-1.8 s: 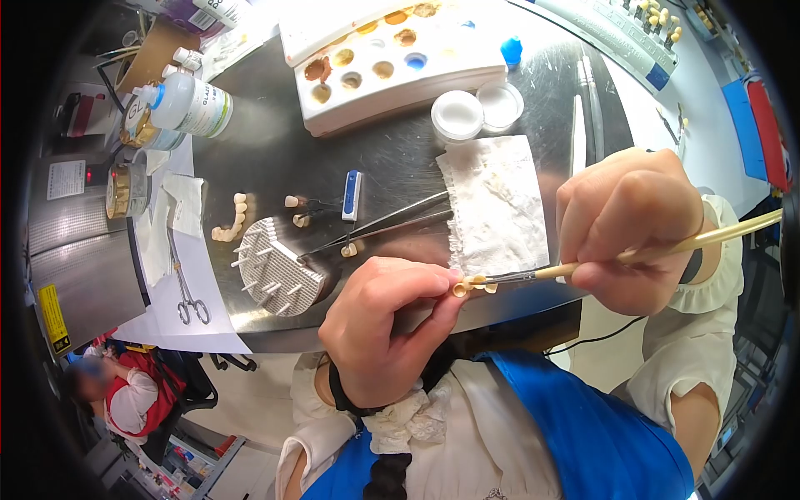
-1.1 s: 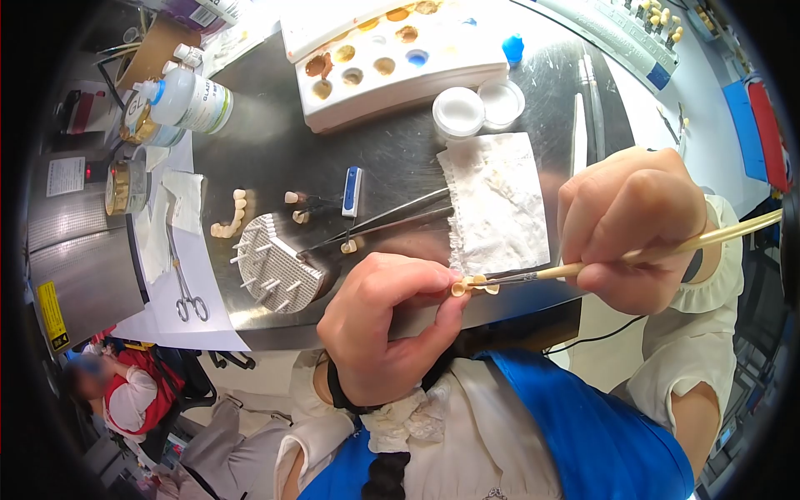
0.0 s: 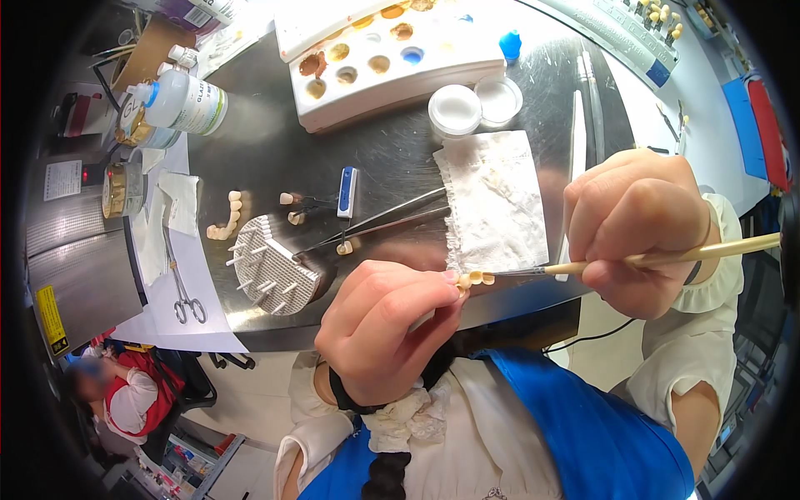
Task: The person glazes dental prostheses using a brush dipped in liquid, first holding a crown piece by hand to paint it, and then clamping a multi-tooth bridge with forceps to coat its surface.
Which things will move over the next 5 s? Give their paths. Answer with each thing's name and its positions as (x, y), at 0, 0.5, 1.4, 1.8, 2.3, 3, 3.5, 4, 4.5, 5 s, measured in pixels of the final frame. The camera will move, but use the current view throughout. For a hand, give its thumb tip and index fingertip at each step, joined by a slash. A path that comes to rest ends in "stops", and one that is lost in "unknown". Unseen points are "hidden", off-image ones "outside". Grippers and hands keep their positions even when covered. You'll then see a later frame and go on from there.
thin wooden-handled brush: (642, 260) (642, 265) (650, 258) (633, 241) (575, 391) (530, 421) (767, 321) (634, 32) (633, 45) (643, 286)
multi-tooth dental bridge: (475, 278) (475, 276) (473, 279) (467, 301) (468, 407) (433, 413) (375, 336) (431, 329) (457, 319) (465, 327)
left hand: (458, 293)/(450, 282) (457, 291)/(451, 282) (457, 291)/(444, 276) (451, 309)/(423, 297) (457, 405)/(436, 397) (430, 415)/(425, 400) (379, 340)/(381, 329) (423, 341)/(415, 320) (444, 331)/(443, 316) (447, 337)/(453, 316)
right hand: (580, 268)/(612, 255) (579, 274)/(609, 260) (599, 291)/(614, 262) (559, 331)/(582, 308) (483, 419)/(525, 428) (444, 425)/(490, 430) unknown

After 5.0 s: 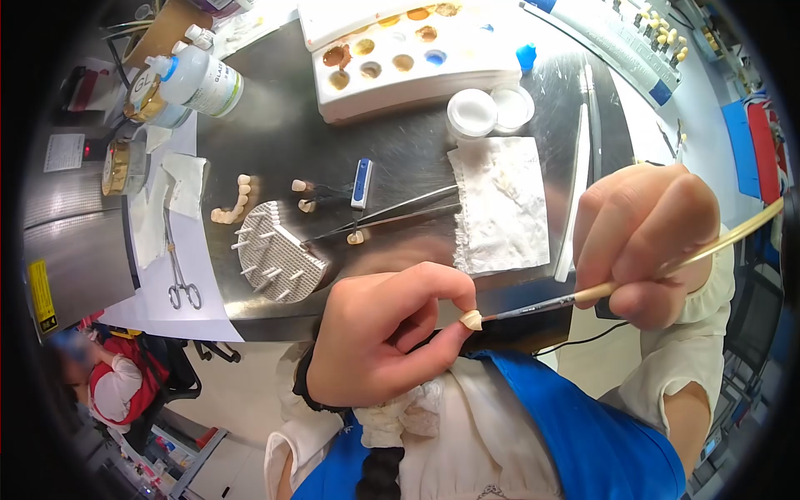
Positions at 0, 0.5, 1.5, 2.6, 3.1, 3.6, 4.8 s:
thin wooden-handled brush: (644, 278) (633, 308) (636, 313) (632, 122) (630, 304) (630, 308) (633, 320)
right hand: (606, 327)/(634, 267) (576, 345)/(607, 306) (583, 340)/(608, 311) (563, 114)/(584, 114) (573, 354)/(610, 300) (569, 351)/(602, 305) (575, 358)/(605, 317)

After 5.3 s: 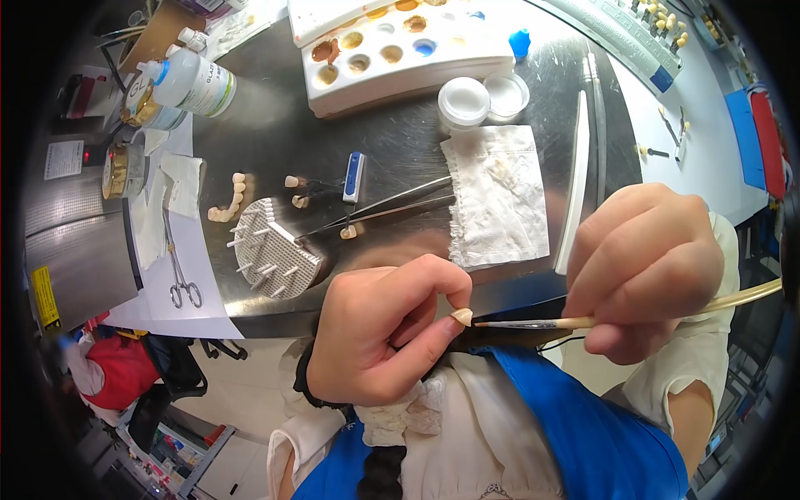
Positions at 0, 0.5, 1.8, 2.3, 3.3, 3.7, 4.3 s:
thin wooden-handled brush: (635, 316) (634, 315) (641, 451) (209, 364) (336, 443) (407, 400) (484, 396)
multi-tooth dental bridge: (462, 316) hidden (317, 403) (134, 325) (199, 401) (296, 405) (463, 432)
steel locking forceps with ring handles: (175, 262) (175, 262) (175, 262) (175, 262) (257, 396) (350, 379) hidden
right hand: (573, 353)/(607, 311) (569, 345)/(600, 306) (640, 431)/(608, 411) (235, 364)/(199, 346) (330, 440)/(326, 436) (403, 399)/(393, 392) (437, 403)/(432, 359)

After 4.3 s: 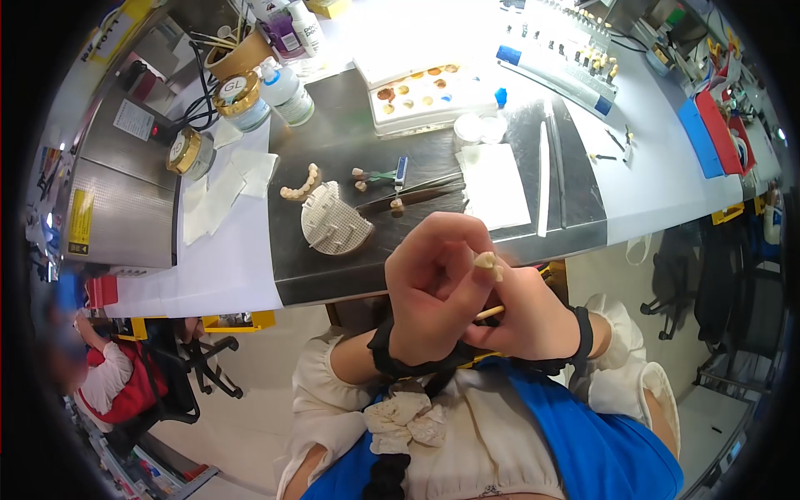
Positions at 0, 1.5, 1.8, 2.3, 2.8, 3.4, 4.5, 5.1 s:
thin wooden-handled brush: (498, 310) (571, 271) (569, 273) (570, 279) (564, 301) (592, 360) (601, 351) (588, 286)
multi-tooth dental bridge: (489, 264) (497, 229) (499, 228) (507, 220) (462, 239) (471, 301) (479, 301) (449, 249)
steel locking forceps with ring handles: hidden (526, 269) (525, 273) (544, 265) (570, 300) (542, 343) (545, 339) (509, 302)
left hand: (486, 263)/(478, 237) (496, 230)/(493, 222) (496, 233)/(495, 223) (505, 231)/(503, 218) (457, 241)/(463, 231) (461, 307)/(476, 298) (442, 277)/(467, 270) (505, 320)/(514, 317)
right hand: (461, 327)/(457, 276) (542, 311)/(555, 310) (544, 318)/(557, 313) (581, 289)/(561, 318) (633, 349)/(587, 352) (604, 402)/(577, 392) (602, 390)/(585, 393) (555, 325)/(522, 314)

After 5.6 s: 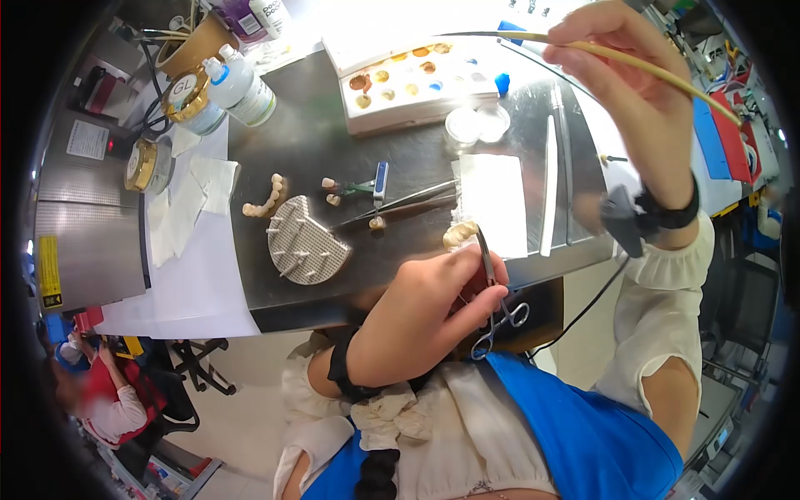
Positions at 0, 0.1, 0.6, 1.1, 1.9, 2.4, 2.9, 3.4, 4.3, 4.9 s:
thin wooden-handled brush: (600, 51) (611, 65) (579, 86) (601, 161) (599, 216) (601, 216) (599, 216) (604, 217) (596, 215) (604, 220)
multi-tooth dental bridge: (460, 234) (465, 233) (468, 237) (472, 251) (476, 259) (475, 260) (475, 260) (476, 259) (477, 261) (476, 268)
steel locking forceps with ring handles: (492, 287) (494, 283) (495, 272) (496, 277) (503, 276) stops
left hand: (495, 290)/(492, 285) (495, 288)/(488, 287) (505, 290)/(494, 272) (500, 301)/(489, 281) (509, 295)/(501, 265) (508, 296)/(501, 269) (507, 297)/(500, 267) (510, 296)/(504, 265) (510, 293)/(503, 267) (510, 299)/(504, 272)
right hand: (584, 31)/(568, 40) (559, 62)/(566, 68) (523, 94)/(541, 104) (640, 120)/(616, 146) (556, 250)/(572, 211) (554, 250)/(572, 211) (552, 249)/(566, 211) (559, 250)/(573, 214) (557, 246)/(573, 210) (572, 256)/(575, 219)

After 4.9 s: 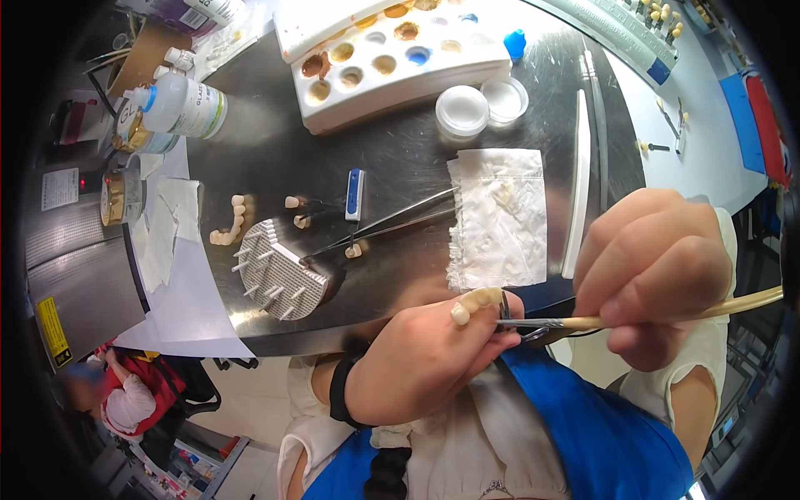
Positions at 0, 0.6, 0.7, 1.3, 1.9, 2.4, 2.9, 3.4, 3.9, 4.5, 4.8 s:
thin wooden-handled brush: (650, 317) (659, 254) (628, 139) (635, 103) (645, 223) (635, 309) (632, 301) (632, 304) (632, 308) (644, 332) (647, 336)
right hand: (591, 361)/(610, 306) (655, 313)/(664, 260) (596, 161)/(596, 154) (577, 91)/(581, 91) (662, 262)/(674, 204) (583, 352)/(613, 294) (595, 347)/(621, 295) (598, 355)/(631, 290) (597, 346)/(628, 296) (596, 368)/(622, 321) (600, 368)/(627, 325)

